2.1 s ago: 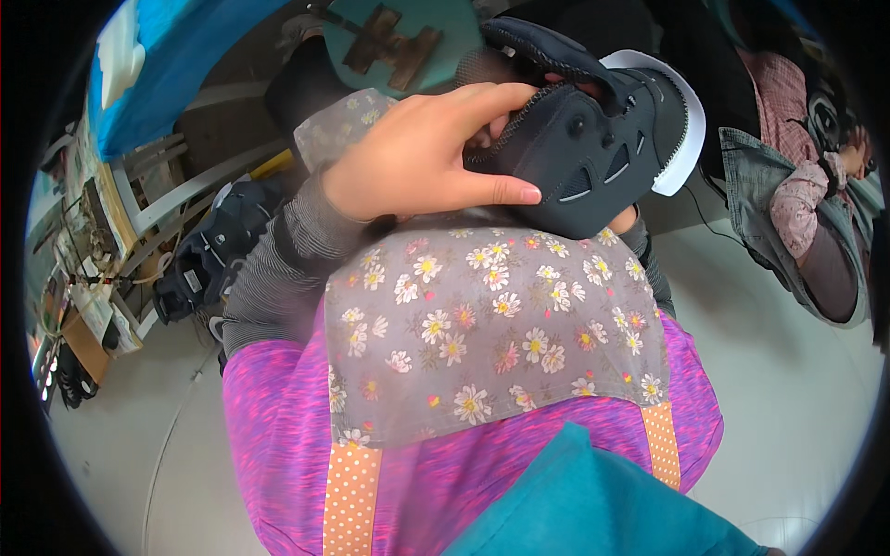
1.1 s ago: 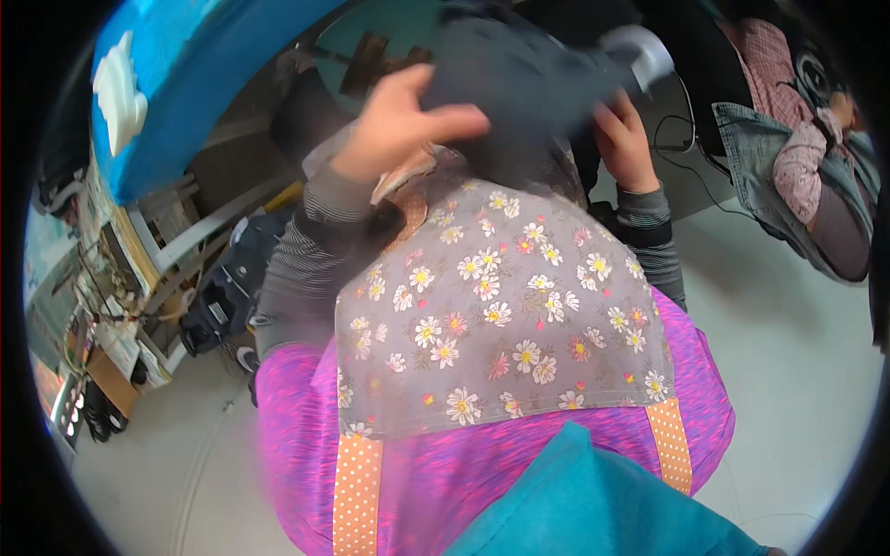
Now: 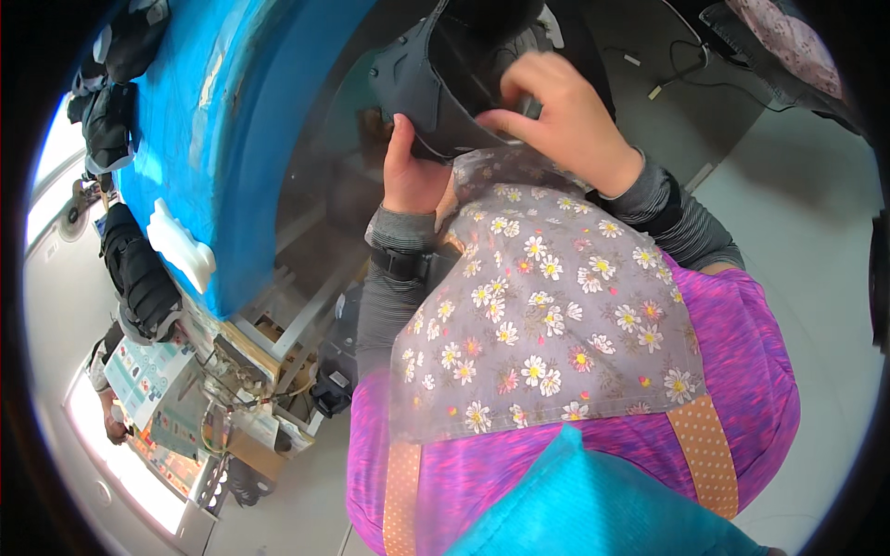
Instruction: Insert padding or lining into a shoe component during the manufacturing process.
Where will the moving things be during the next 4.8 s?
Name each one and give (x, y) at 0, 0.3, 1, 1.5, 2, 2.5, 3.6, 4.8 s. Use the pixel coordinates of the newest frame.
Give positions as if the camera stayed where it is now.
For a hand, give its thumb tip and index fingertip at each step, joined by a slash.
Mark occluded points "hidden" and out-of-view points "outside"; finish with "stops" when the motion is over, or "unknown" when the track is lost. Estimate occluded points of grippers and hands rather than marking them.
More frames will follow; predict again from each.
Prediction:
black shoe upper with white toe trim: (459, 69) (439, 72) (462, 88) (515, 108) (523, 110) (511, 104) (509, 96) (532, 111)
left hand: (387, 113)/(432, 85) (376, 128)/(416, 83) (375, 130)/(427, 81) (453, 119)/(400, 75) (471, 117)/(486, 83) (430, 75)/(458, 67) (455, 103)/(445, 55) (465, 78)/(468, 64)
right hand: (484, 118)/(515, 97) (488, 112)/(502, 100) (489, 120)/(469, 72) (525, 135)/(514, 125) (503, 118)/(501, 105) (493, 142)/(482, 114) (514, 116)/(503, 106) (503, 112)/(495, 108)

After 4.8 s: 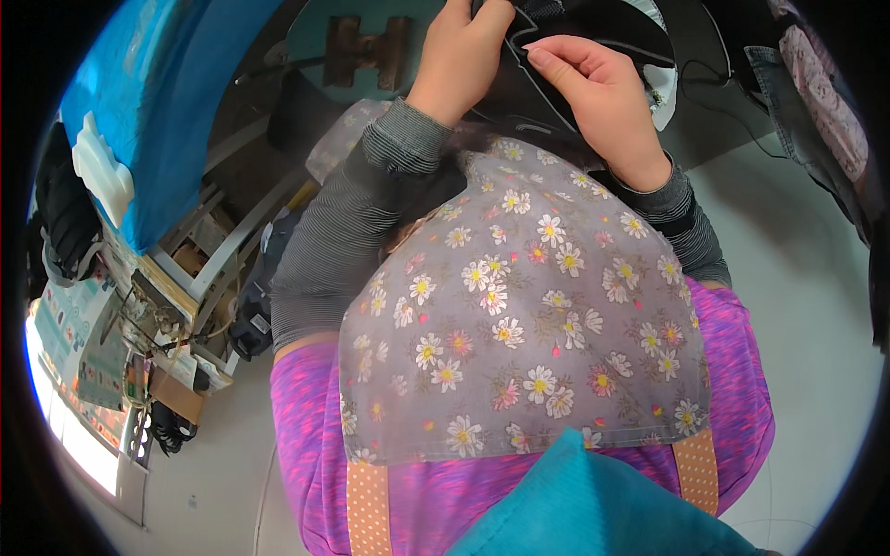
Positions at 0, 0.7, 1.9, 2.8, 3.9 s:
black shoe upper with white toe trim: (563, 67) (559, 72) (526, 92) (517, 102) (504, 111)
left hand: (496, 4)/outside (489, 2)/outside (439, 93)/(432, 14) (432, 109)/(440, 28) (428, 80)/(431, 53)
right hand: (532, 56)/(520, 49) (535, 65)/(515, 57) (496, 66)/(478, 51) (449, 76)/(465, 69) (458, 94)/(481, 73)

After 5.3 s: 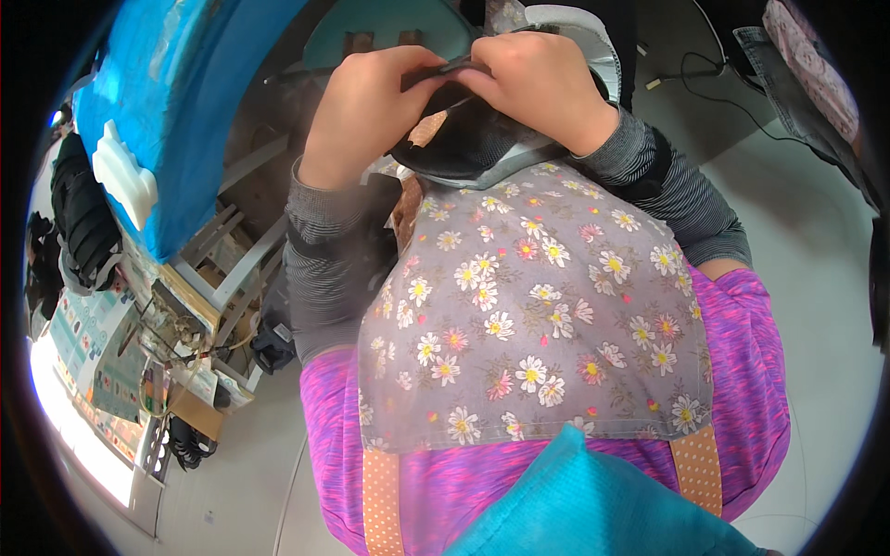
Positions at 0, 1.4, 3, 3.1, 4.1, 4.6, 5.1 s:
black shoe upper with white toe trim: (501, 108) (483, 116) (479, 101) (480, 101) outside (476, 41) (474, 47)
left hand: (431, 79)/(435, 57) (432, 79)/(417, 58) (436, 64)/(420, 55) (434, 67)/(416, 56) (255, 27)/(284, 45) (506, 15)/(491, 4) (553, 88)/(535, 90)
right hand: (462, 77)/(488, 66) (472, 80)/(498, 68) (512, 20)/(533, 12) (509, 16)/(530, 9) outside (583, 32)/outside (583, 53)/(553, 23)

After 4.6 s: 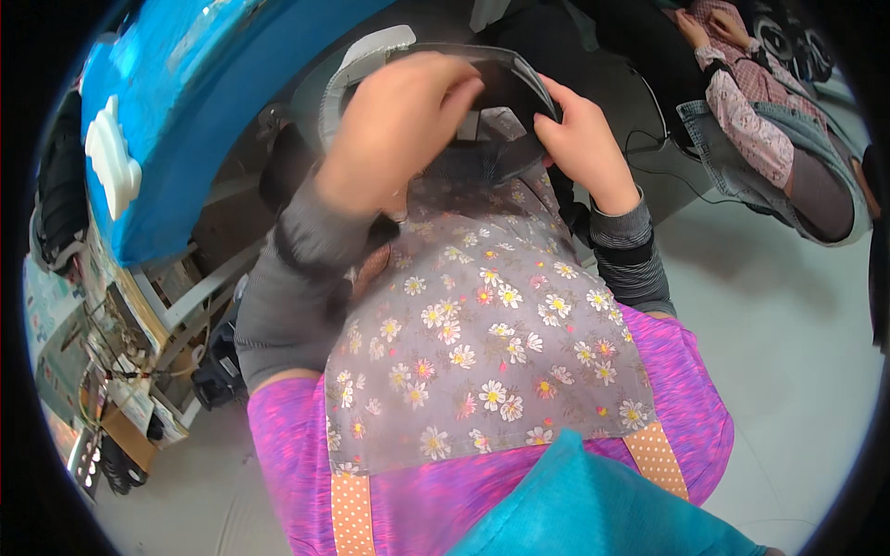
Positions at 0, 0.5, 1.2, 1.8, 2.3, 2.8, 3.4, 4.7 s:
black shoe upper with white toe trim: (452, 118) (448, 122) (456, 128) (454, 125) (453, 127) (456, 133) stops
left hand: (483, 99)/(472, 88) (508, 165)/(492, 167) (509, 119)/(498, 109) (514, 121)/(495, 117) (511, 116)/(491, 110) (516, 116)/(495, 113) (509, 117)/(496, 112) (462, 100)/(438, 92)
right hand: (542, 118)/(527, 82) (539, 136)/(518, 107) (547, 141)/(526, 114) (542, 128)/(527, 112) (538, 124)/(524, 101) (537, 131)/(519, 104) (520, 119)/(511, 95) (513, 113)/(507, 101)

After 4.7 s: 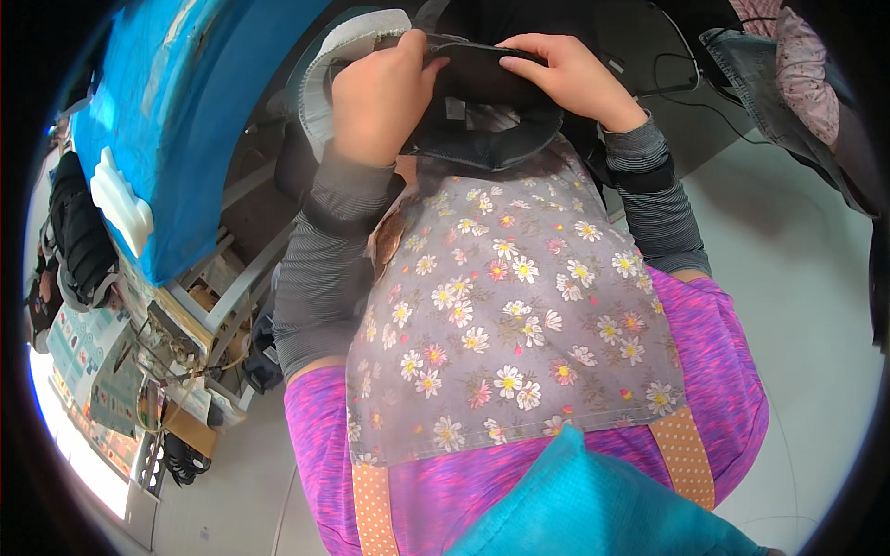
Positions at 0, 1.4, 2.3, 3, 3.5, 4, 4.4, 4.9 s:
black shoe upper with white toe trim: (445, 100) (447, 100) (456, 93) (468, 94) (465, 65) (218, 120) (216, 224) (196, 203)
left hand: (446, 60)/(417, 57) (479, 90)/(465, 87) (393, 65)/(381, 42) (390, 58)/(351, 53) (311, 46)/(318, 11) (238, 67)/(293, 17) (252, 91)/(245, 49) (204, 89)/(270, 36)
right hand: (507, 62)/(500, 50) (486, 63)/(460, 45) (477, 43)/(474, 37) (443, 17)/(464, 21) outside (313, 51)/(350, 25) (345, 78)/(367, 41) (354, 114)/(362, 77)

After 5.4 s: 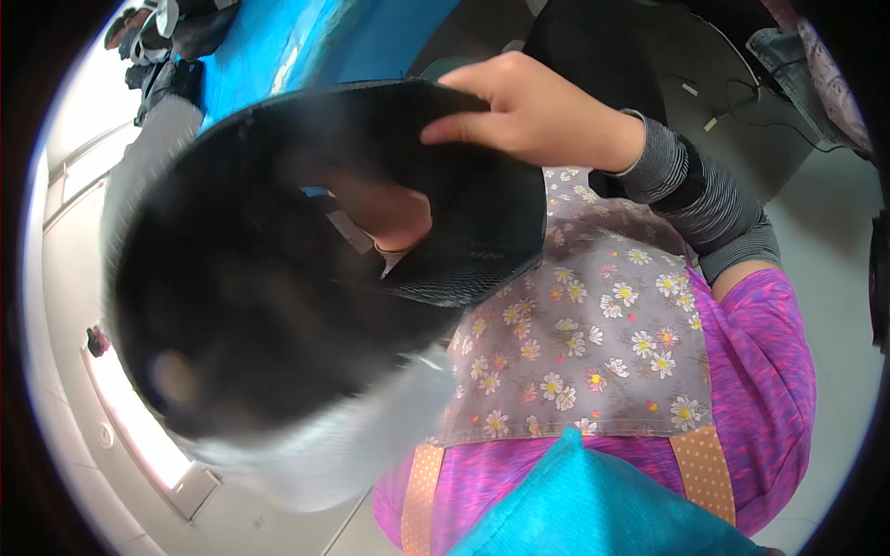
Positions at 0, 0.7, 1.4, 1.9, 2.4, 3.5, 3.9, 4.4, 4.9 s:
black shoe upper with white toe trim: (313, 264) (371, 237) (336, 241) (330, 276) (477, 136) (568, 194) (570, 187) (566, 180) (561, 173)
left hand: (315, 169)/(328, 121) (337, 167)/(365, 109) (349, 158)/(355, 113) (314, 184)/(309, 155) (426, 169)/(391, 134) (506, 219)/(509, 173) (512, 208)/(517, 174) (510, 204)/(514, 169) (508, 216)/(511, 179)
right hand: (428, 143)/(430, 117) (388, 119)/(419, 86) (364, 120)/(379, 75) (369, 122)/(384, 58) (448, 138)/(429, 135) (518, 190)/(499, 175) (513, 200)/(501, 183) (498, 186)/(487, 172) (492, 164)/(480, 148)

